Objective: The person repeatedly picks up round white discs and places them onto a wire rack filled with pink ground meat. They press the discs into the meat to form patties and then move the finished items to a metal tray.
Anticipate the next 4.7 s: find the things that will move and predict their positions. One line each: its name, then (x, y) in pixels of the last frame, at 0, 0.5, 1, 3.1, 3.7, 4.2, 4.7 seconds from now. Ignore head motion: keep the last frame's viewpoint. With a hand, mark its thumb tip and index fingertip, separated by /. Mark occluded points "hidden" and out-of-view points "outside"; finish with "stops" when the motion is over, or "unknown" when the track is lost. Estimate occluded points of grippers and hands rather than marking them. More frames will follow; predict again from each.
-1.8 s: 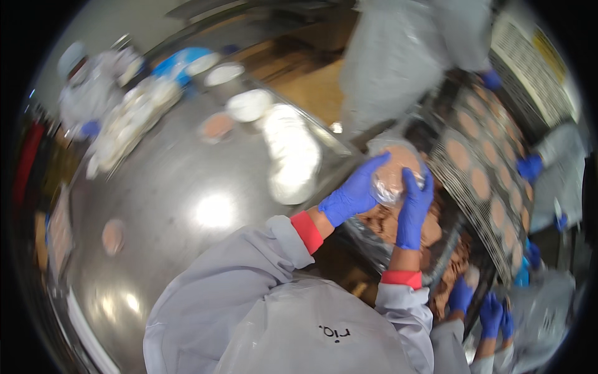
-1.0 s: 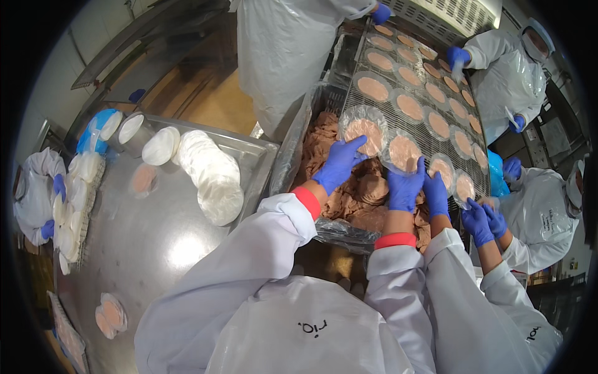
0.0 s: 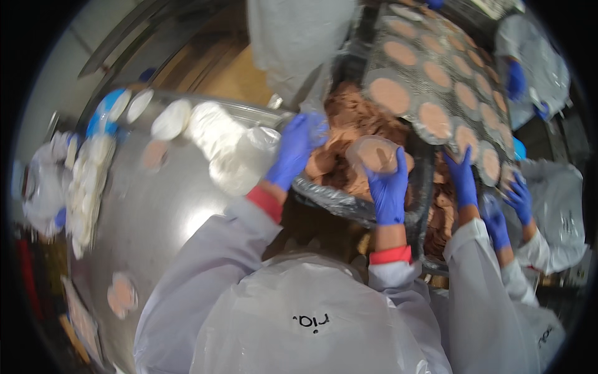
stack of pink patties with liners: (377, 156) (401, 130) (394, 134) (102, 277) stops
stack of pink patties with liners: hidden hidden hidden (286, 156) (403, 81) (307, 73) (132, 236)
left hand: (313, 120)/(317, 115) (351, 104)/(387, 111) (366, 112)/(378, 115) (264, 157)/(260, 134) (314, 109)/(324, 107) (325, 89)/(348, 92) (177, 212)/(171, 210)
right hand: (400, 152)/(387, 145) (469, 143)/(461, 129) (435, 128)/(457, 119) (371, 152)/(348, 138) (394, 118)/(408, 93) (343, 130)/(351, 107) (400, 114)/(398, 123)

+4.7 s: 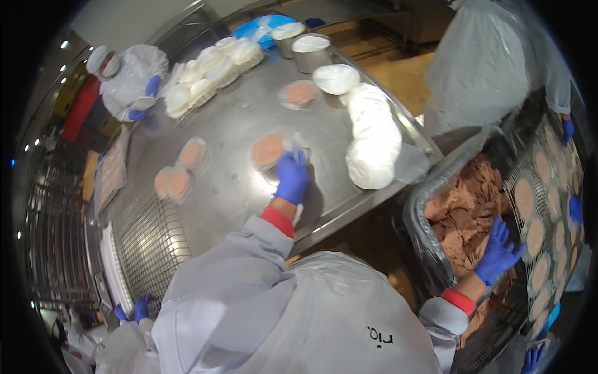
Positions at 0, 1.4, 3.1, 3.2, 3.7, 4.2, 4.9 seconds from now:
stack of pink patties with liners: (269, 150) (214, 156) (214, 156) (214, 156) (214, 156) hidden hidden
stack of pink patties with liners: hidden (537, 215) (401, 164) (318, 138) (191, 156) stops
stack of pink patties with liners: hidden hidden (458, 217) (430, 197) (542, 245) (518, 246) (516, 199)
left hand: (306, 159)/(300, 152) (512, 177)/(515, 186) (393, 160)/(401, 158) (328, 140)/(335, 137) (444, 157)/(445, 158) (502, 178)/(510, 186) (493, 166)/(498, 175)
right hand: (523, 240)/(513, 242) (541, 258)/(530, 243) (466, 234)/(464, 221) (439, 221)/(434, 203) (511, 250)/(530, 244) (518, 254)/(518, 244) (510, 246)/(507, 239)

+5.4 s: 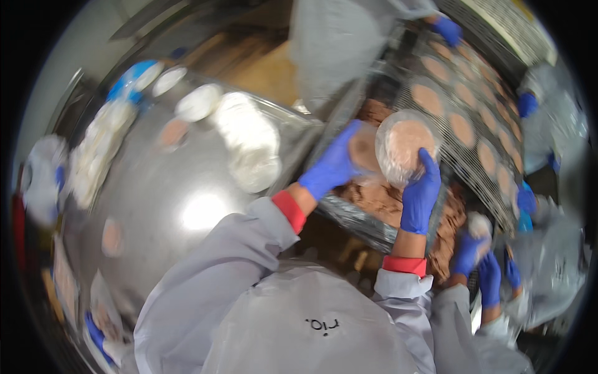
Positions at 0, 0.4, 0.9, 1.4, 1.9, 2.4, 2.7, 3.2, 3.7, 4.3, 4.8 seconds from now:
stack of pink patties with liners: (366, 148) (166, 205) (134, 248) hidden hidden hidden hidden hidden hidden hidden hidden
stack of pink patties with liners: (427, 98) (421, 114) (411, 136) (393, 141) (410, 142) (375, 129) (359, 132) (422, 129) (196, 171) (126, 237) hidden
stack of pink patties with liners: hidden hidden hidden hidden hidden hidden hidden (448, 156) (303, 195) (469, 170) (403, 173)
left hand: (364, 134)/(378, 134) (189, 194)/(195, 186) (403, 131)/(405, 125) (382, 136)/(389, 134) (395, 123)/(403, 129) (355, 123)/(365, 123) (341, 116)/(354, 120) (413, 128)/(414, 128) (214, 175)/(217, 167) (363, 127)/(369, 124) (388, 171)/(400, 154)
right hand: (420, 154)/(427, 145) (280, 183)/(279, 165) (452, 164)/(438, 155) (547, 154)/(547, 148) (462, 179)/(455, 168) (515, 161)/(513, 141) (394, 135)/(421, 118) (441, 169)/(454, 152) (324, 185)/(316, 178) (457, 164)/(465, 156) (428, 179)/(415, 163)

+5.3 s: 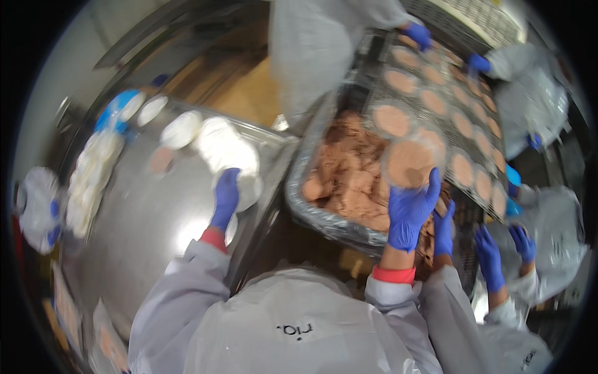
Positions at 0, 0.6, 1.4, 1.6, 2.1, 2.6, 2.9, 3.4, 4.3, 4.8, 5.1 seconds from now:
stack of pink patties with liners: (411, 164) (389, 167) (260, 151) (219, 150) (142, 222) hidden hidden hidden hidden hidden hidden
stack of pink patties with liners: hidden (393, 97) (393, 97) (391, 133) (401, 167) (393, 197) (407, 187) (416, 163) (251, 162) (118, 257) (118, 257)
stack of pink patties with liners: hidden hidden hidden hidden hidden hidden hidden hidden (309, 156) (329, 168) (424, 150)
left hand: (236, 175)/(239, 171) (363, 165)/(370, 149) (246, 145)/(262, 138) (212, 154)/(223, 148) (223, 165)/(222, 155) (368, 125)/(377, 132) (370, 140)/(377, 141) (364, 137)/(377, 140) (238, 169)/(246, 165) (258, 144)/(253, 134) (345, 127)/(353, 126)
right hand: (438, 170)/(423, 151) (418, 179)/(407, 165) (366, 153)/(367, 139) (423, 143)/(406, 130) (432, 171)/(425, 162) (410, 180)/(405, 177) (428, 165)/(423, 162) (435, 133)/(423, 131) (334, 168)/(332, 163) (347, 180)/(345, 174) (428, 158)/(419, 153)

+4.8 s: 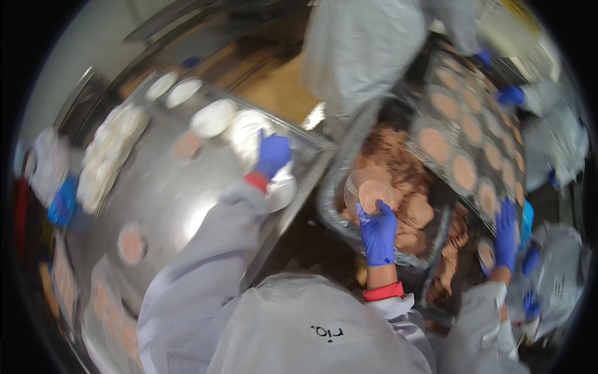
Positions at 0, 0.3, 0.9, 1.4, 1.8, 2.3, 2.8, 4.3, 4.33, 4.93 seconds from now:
stack of pink patties with liners: (374, 194) (462, 192) (525, 205) (407, 193) (428, 179) (241, 180) (135, 222) hidden hidden hidden
stack of pink patties with liners: hidden hidden hidden hidden (441, 133) (441, 133) (383, 147) (358, 172) (356, 176) (361, 182)
left hand: (293, 149)/(288, 138) (384, 146)/(391, 147) (400, 144)/(408, 143) (391, 165)/(400, 171) (408, 161)/(411, 160) (233, 186)/(243, 179) (359, 144)/(368, 141) (355, 158)/(364, 157) (349, 158)/(360, 157) (357, 157)/(371, 164)
right hand: (380, 201)/(377, 193) (457, 190)/(448, 183) (498, 194)/(492, 173) (437, 191)/(458, 182) (471, 182)/(483, 174) (288, 218)/(283, 200) (395, 180)/(416, 158) (446, 187)/(446, 177) (455, 187)/(455, 175) (433, 205)/(424, 196)

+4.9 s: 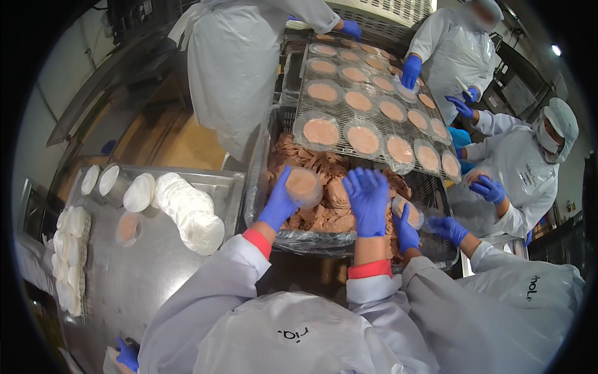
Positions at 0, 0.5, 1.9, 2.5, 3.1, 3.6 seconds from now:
stack of pink patties with liners: hidden (353, 168) (291, 194) (354, 124) (286, 157) (146, 285)
left hand: (289, 166)/(305, 166) (294, 173)/(295, 168) (258, 207)/(264, 187) (211, 186)/(216, 177) (272, 147)/(294, 145) (180, 266)/(173, 260)
right hand: (377, 170)/(366, 168) (366, 166)/(357, 163) (322, 188)/(303, 180) (342, 144)/(366, 120) (288, 177)/(294, 156) (236, 207)/(228, 205)

